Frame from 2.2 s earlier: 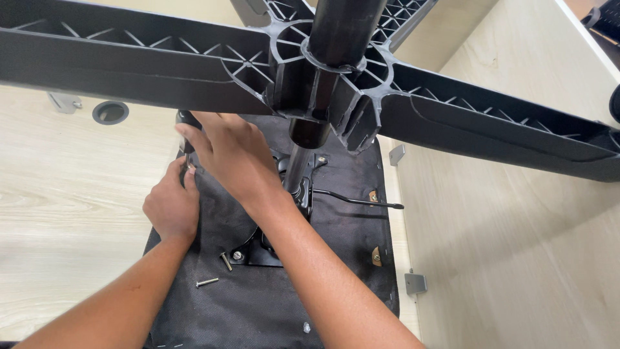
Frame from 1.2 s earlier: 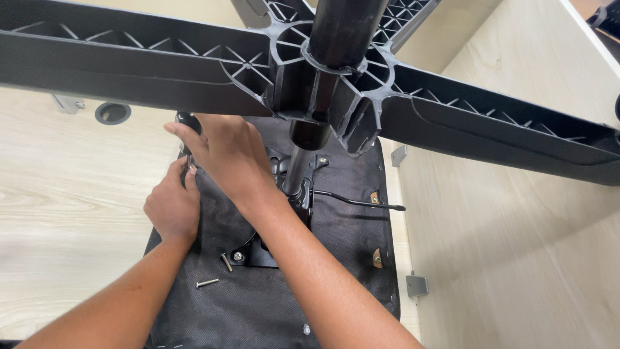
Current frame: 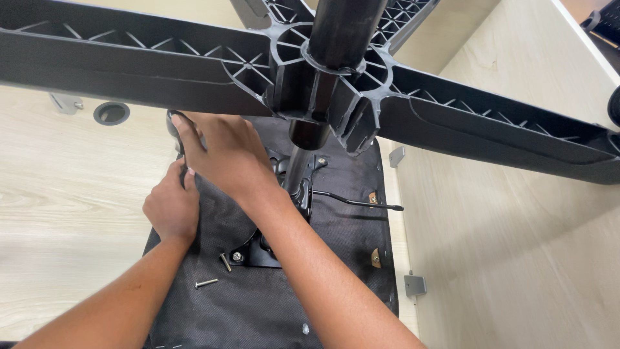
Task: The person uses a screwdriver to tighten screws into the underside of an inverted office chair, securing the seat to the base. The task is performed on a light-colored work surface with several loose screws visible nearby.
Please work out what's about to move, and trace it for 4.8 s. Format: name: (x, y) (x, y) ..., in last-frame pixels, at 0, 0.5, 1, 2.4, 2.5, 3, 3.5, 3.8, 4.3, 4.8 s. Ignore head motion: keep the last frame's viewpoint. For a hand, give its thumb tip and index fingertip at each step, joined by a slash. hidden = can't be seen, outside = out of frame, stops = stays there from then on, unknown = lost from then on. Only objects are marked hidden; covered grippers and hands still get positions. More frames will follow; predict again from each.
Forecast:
right hand: (177, 122)/(184, 130) (183, 131)/(185, 111) (188, 139)/(183, 113) (184, 126)/(194, 124) (183, 130)/(185, 113) (187, 126)/(192, 122) (178, 130)/(186, 114) (188, 130)/(188, 122) (184, 127)/(194, 133) (167, 139)/(166, 110)

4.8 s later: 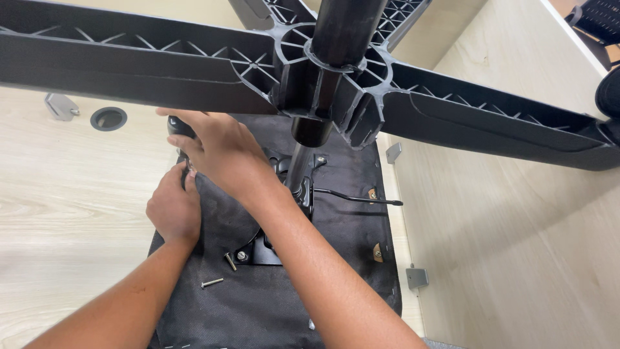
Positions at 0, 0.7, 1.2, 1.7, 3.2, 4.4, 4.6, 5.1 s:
black-handled screwdriver: (182, 139) (188, 140) (191, 139) (193, 140) (192, 140) (191, 140) (194, 140) (196, 140)
right hand: (172, 139)/(169, 111) (183, 123)/(198, 123) (179, 126)/(199, 130) (181, 128)/(190, 122) (190, 123)/(204, 125) (183, 127)/(194, 125) (178, 130)/(204, 122) (179, 126)/(203, 119)

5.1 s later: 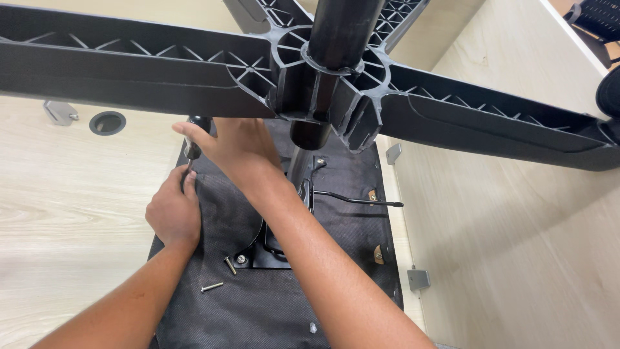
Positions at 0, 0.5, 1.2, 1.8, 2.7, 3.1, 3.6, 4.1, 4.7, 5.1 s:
black-handled screwdriver: (195, 143) (194, 144) (192, 144) (190, 145) (183, 145) stops
right hand: (177, 130)/(202, 122) (178, 130)/(204, 130) (192, 132)/(198, 134) (184, 135)/(197, 135) (186, 134)/(191, 133) (179, 137)/(194, 139) (178, 138)/(197, 138) (172, 130)/(190, 131) (172, 134)/(189, 128) (184, 134)/(198, 132)

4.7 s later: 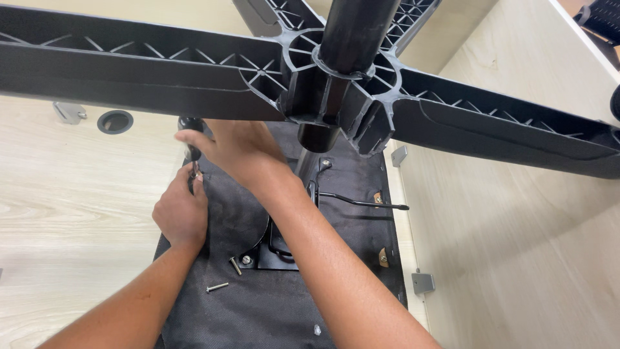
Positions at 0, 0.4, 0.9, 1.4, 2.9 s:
right hand: (181, 134)/(198, 129) (193, 135)/(206, 133) (187, 144)/(181, 121) (183, 144)/(180, 121) (182, 136)/(188, 120)

